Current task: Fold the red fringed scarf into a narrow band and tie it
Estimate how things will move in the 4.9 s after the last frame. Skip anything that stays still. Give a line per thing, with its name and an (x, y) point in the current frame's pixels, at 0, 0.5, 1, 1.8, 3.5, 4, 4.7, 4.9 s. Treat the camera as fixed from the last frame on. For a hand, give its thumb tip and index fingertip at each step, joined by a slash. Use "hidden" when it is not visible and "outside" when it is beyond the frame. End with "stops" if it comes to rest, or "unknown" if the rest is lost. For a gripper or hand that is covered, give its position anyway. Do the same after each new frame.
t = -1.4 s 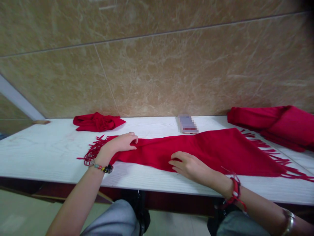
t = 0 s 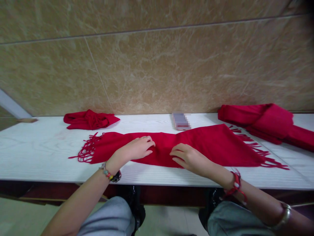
red fringed scarf: (168, 149) (168, 149) (167, 150) (168, 150) (167, 143) (169, 146) (167, 149) (167, 148)
left hand: (151, 151)/(154, 150) (150, 149)/(155, 144) (155, 136)/(155, 136) (147, 137)/(151, 132) (102, 109)/(109, 111) unknown
right hand: (172, 158)/(168, 156) (165, 155)/(164, 142) (168, 134)/(168, 132) (166, 141)/(162, 137) (183, 153)/(179, 154) (185, 162)/(179, 160) (187, 163)/(178, 161) (188, 164)/(180, 164)

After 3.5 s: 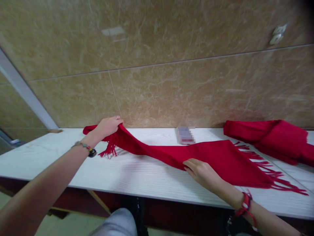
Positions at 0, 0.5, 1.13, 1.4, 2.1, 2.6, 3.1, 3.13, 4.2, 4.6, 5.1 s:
red fringed scarf: (172, 156) (174, 159) (172, 162) (172, 162) (172, 163) (174, 163) (176, 162) (175, 163) stops
right hand: (187, 167)/(184, 169) (190, 177)/(183, 174) (192, 179)/(182, 176) (193, 179)/(184, 179) (191, 179)/(183, 177) (192, 179)/(184, 178) (189, 179)/(183, 177) (189, 179)/(183, 179) (183, 183)/(180, 185) (180, 195)/(171, 176) (180, 170)/(173, 157)

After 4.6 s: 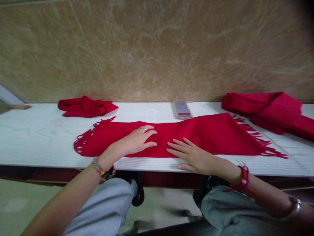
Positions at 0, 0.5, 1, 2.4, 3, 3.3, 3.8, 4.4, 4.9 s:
red fringed scarf: (168, 139) (169, 139) (167, 139) (169, 139) (162, 140) stops
left hand: (155, 145)/(156, 136) (158, 148)/(161, 135) (148, 139)/(152, 133) (150, 128)/(145, 122) (111, 140)/(114, 131) (117, 138)/(118, 130) (140, 145)/(145, 135) (147, 155)/(150, 139) (147, 154)/(152, 141)
right hand: (176, 168)/(166, 151) (176, 145)/(168, 132) (172, 145)/(165, 136) (172, 147)/(164, 139) (173, 148)/(165, 141) (162, 148)/(156, 144) (158, 163)/(146, 159) (158, 157)/(158, 158) (161, 159)/(159, 161)

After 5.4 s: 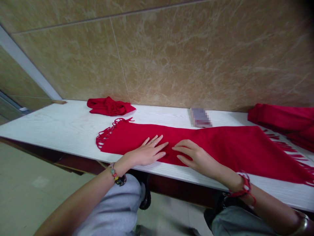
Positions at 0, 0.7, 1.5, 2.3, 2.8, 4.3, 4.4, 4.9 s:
red fringed scarf: (180, 146) (172, 146) (170, 147) (171, 147) (171, 145) (164, 143) stops
left hand: (165, 155)/(168, 144) (116, 136)/(114, 129) (106, 147)/(115, 146) (101, 139)/(108, 141) (111, 135)/(113, 138) (109, 134)/(111, 135) stops
right hand: (177, 156)/(171, 150) (168, 159)/(165, 144) (142, 154)/(136, 149) (141, 156)/(132, 151) (145, 147)/(139, 150) (131, 139)/(130, 142) stops

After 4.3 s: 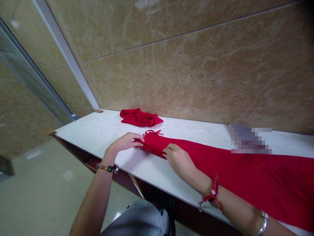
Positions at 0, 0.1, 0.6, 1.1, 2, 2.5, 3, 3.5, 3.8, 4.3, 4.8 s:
left hand: (143, 145)/(144, 146) (142, 148)/(144, 147) (142, 146)/(143, 148) (136, 154)/(138, 156) (131, 165)/(144, 167) (132, 164)/(144, 169) (133, 164)/(144, 168) (143, 161)/(148, 159) (143, 165)/(152, 164) (139, 167)/(154, 166) (141, 167)/(155, 169)
right hand: (165, 153)/(163, 156) (165, 154)/(163, 156) (165, 153)/(164, 157) (162, 164)/(161, 168) (153, 153)/(148, 149) (149, 145)/(146, 143) (150, 140)/(147, 141) (153, 146)/(146, 143) (159, 153)/(154, 146) (159, 154)/(156, 146) (163, 152)/(158, 145)

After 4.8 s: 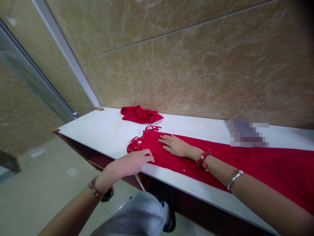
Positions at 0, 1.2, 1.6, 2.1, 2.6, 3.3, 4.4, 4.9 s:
red fringed scarf: (204, 162) (203, 160) (208, 161) (211, 164) stops
right hand: (163, 147)/(158, 141) (151, 137)/(148, 133) (172, 161)/(168, 160) (172, 170)/(171, 171) (172, 172)/(169, 171) (173, 168)/(170, 169) (168, 168)/(168, 171) (167, 174)/(166, 176)

